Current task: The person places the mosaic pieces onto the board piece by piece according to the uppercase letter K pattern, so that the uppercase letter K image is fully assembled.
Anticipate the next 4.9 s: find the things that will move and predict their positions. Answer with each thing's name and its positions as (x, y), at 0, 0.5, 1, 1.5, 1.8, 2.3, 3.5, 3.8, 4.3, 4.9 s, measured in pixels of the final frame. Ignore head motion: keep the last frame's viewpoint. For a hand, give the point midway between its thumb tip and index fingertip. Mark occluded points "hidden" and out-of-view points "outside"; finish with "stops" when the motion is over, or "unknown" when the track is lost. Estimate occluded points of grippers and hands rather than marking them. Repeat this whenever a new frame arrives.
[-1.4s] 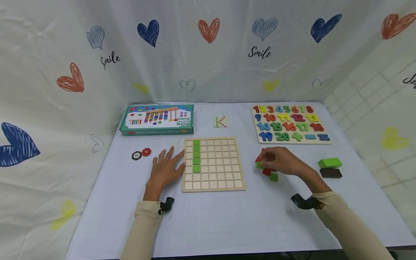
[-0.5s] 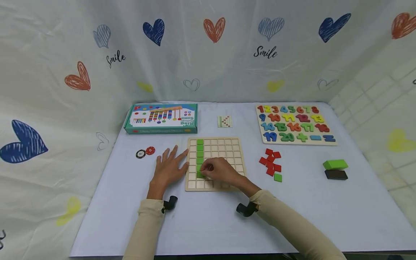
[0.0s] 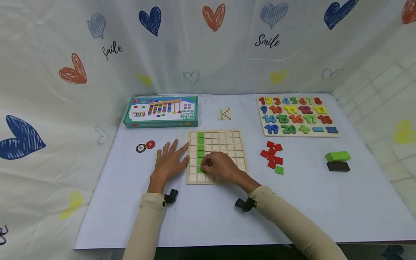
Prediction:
green square mosaic tile: (280, 170) (280, 170) (280, 170) (280, 170) (279, 170) (279, 169) (279, 169) (270, 165) (212, 166) (200, 178)
right hand: (207, 169) (204, 171) (208, 171) (257, 161) (286, 172) (286, 173) (288, 171) (278, 165) (221, 168) (208, 178)

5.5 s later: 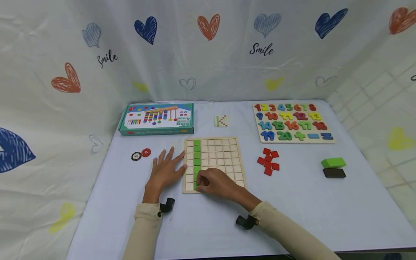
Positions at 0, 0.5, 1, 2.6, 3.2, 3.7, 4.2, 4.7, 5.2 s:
red square mosaic tile: (266, 151) (266, 151) (266, 151) (267, 151) (256, 145) (227, 141) stops
right hand: (202, 189) (244, 160) (276, 154) (272, 153) (264, 145) (234, 139) (231, 140) (232, 140) (261, 145)

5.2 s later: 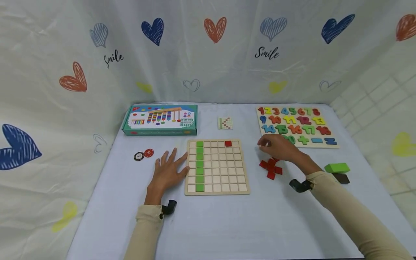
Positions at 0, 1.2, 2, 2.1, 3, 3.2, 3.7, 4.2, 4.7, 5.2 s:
red square mosaic tile: hidden (279, 160) (280, 160) (280, 159) (227, 149) (222, 150) stops
right hand: (265, 148) (285, 162) (286, 162) (286, 162) (235, 149) (229, 149) (229, 149) (228, 150) (249, 148) (277, 166)

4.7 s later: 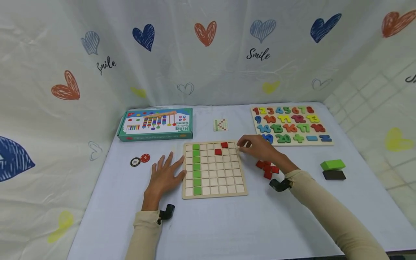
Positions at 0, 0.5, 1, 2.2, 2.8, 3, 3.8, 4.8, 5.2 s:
red square mosaic tile: (267, 163) (268, 162) (268, 162) (267, 160) (224, 153) (212, 154) (211, 158) stops
right hand: (244, 148) (273, 165) (274, 165) (273, 161) (230, 153) (219, 153) (216, 159) (265, 165) (267, 164)

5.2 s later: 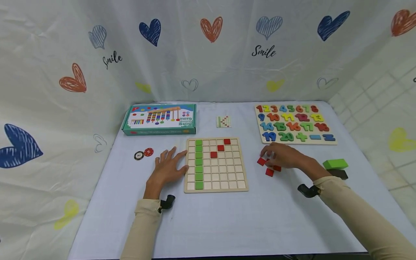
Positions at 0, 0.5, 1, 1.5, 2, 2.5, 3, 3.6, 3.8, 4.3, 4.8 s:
red square mosaic tile: (269, 164) (270, 163) (270, 162) (270, 162) (269, 163) (262, 154) (215, 157) (206, 162) stops
right hand: (270, 162) (273, 162) (275, 162) (275, 163) (275, 162) (268, 156) (222, 156) (212, 162) (212, 162) (212, 161) (241, 147)

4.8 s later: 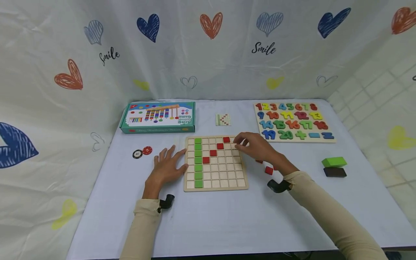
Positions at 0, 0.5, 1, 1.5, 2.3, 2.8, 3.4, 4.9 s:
red square mosaic tile: (277, 167) (277, 167) (277, 166) (277, 166) (277, 166) (277, 166) (277, 166) (214, 166)
right hand: (241, 146) (283, 168) (283, 169) (283, 169) (283, 168) (283, 168) (283, 168) (219, 167)

